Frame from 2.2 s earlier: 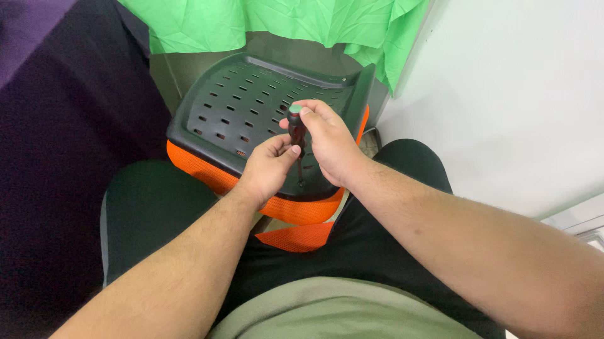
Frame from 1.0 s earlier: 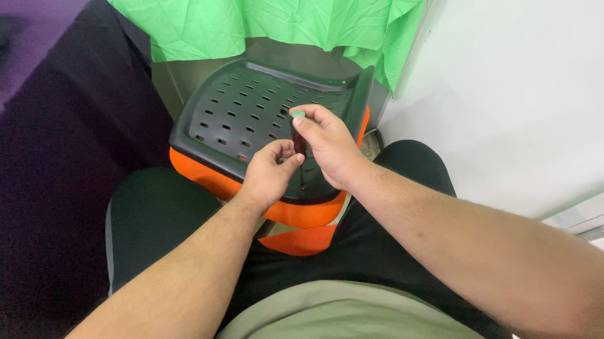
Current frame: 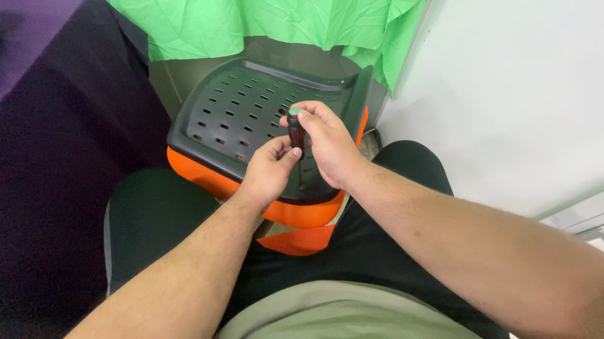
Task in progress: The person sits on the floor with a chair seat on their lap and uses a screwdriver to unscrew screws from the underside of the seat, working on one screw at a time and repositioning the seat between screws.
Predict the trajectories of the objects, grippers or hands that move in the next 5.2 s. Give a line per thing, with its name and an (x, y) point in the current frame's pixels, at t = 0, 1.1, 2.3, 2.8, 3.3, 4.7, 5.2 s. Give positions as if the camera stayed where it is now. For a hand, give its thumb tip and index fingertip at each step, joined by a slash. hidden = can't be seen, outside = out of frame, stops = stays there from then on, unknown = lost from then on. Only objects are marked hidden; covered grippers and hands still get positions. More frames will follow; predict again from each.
left hand: (299, 150)/(303, 142) (298, 154)/(303, 146) (296, 193)/(296, 185) (295, 194)/(298, 187) (305, 168)/(301, 154) (300, 151)/(304, 143) (298, 150)/(300, 142)
right hand: (304, 115)/(293, 112) (305, 115)/(293, 112) (295, 121)/(284, 112) (291, 125)/(284, 110) (306, 112)/(289, 104) stops

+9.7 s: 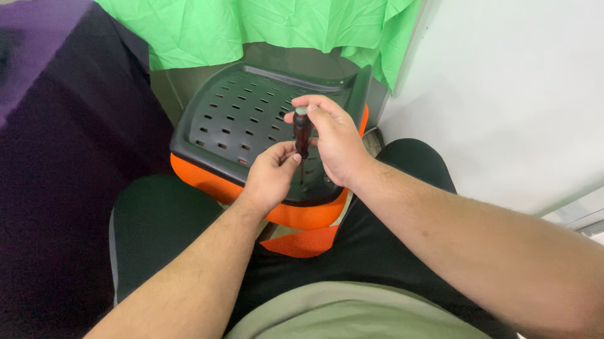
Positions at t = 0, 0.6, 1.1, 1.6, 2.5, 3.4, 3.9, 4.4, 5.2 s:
dark red and black screwdriver with green cap: (302, 142) (301, 141) (298, 147) (299, 146) (293, 149) (295, 152) (296, 145) (298, 140) (298, 140)
left hand: (300, 155)/(305, 146) (297, 157)/(302, 148) (301, 177)/(294, 163) (299, 193)/(305, 182) (298, 191)/(297, 187) (300, 192)/(294, 189) (305, 157)/(302, 148) (295, 147)/(300, 141) (297, 148)/(300, 142)
right hand: (312, 113)/(298, 108) (311, 113)/(296, 105) (294, 124)/(286, 111) (298, 118)/(281, 96) (291, 124)/(279, 104) (289, 131)/(281, 112) (294, 125)/(281, 102) (306, 116)/(293, 109) (306, 114)/(294, 111)

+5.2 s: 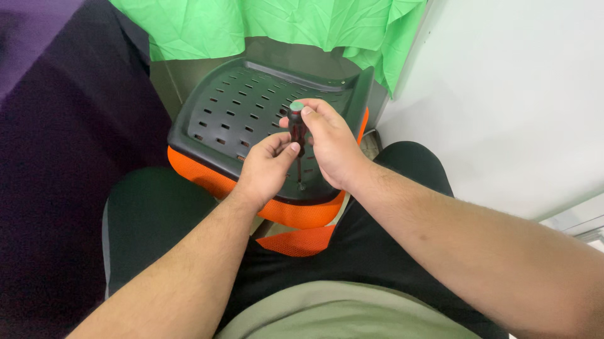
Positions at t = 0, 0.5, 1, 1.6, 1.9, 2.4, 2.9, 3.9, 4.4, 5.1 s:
left hand: (297, 146)/(300, 140) (299, 148)/(297, 139) (300, 152)/(298, 145) (302, 155)/(300, 147) (302, 155)/(301, 146) (302, 156)/(301, 147) (302, 154)/(304, 146) (296, 190)/(299, 179) (300, 191)/(299, 185) (302, 189)/(290, 186)
right hand: (307, 112)/(295, 108) (306, 112)/(299, 105) (303, 110)/(295, 107) (302, 109)/(294, 107) (304, 110)/(297, 105) (302, 109)/(293, 108) (304, 110)/(296, 103) (299, 123)/(290, 97) (295, 123)/(285, 96) (299, 122)/(283, 97)

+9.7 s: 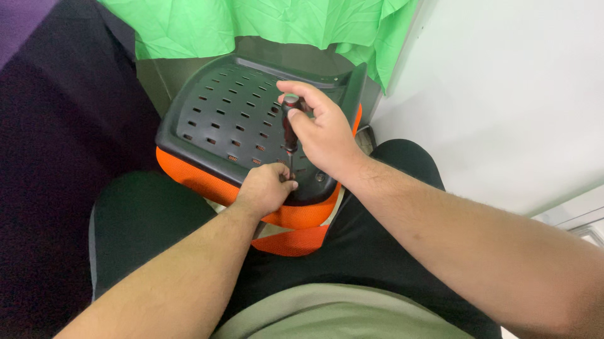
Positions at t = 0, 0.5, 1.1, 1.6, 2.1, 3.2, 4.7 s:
right hand: (291, 113)/(278, 88) (286, 117)/(278, 98) (291, 114)/(275, 88) (288, 119)/(281, 98) (293, 109)/(279, 88) (288, 126)/(280, 86) (283, 125)/(274, 95)

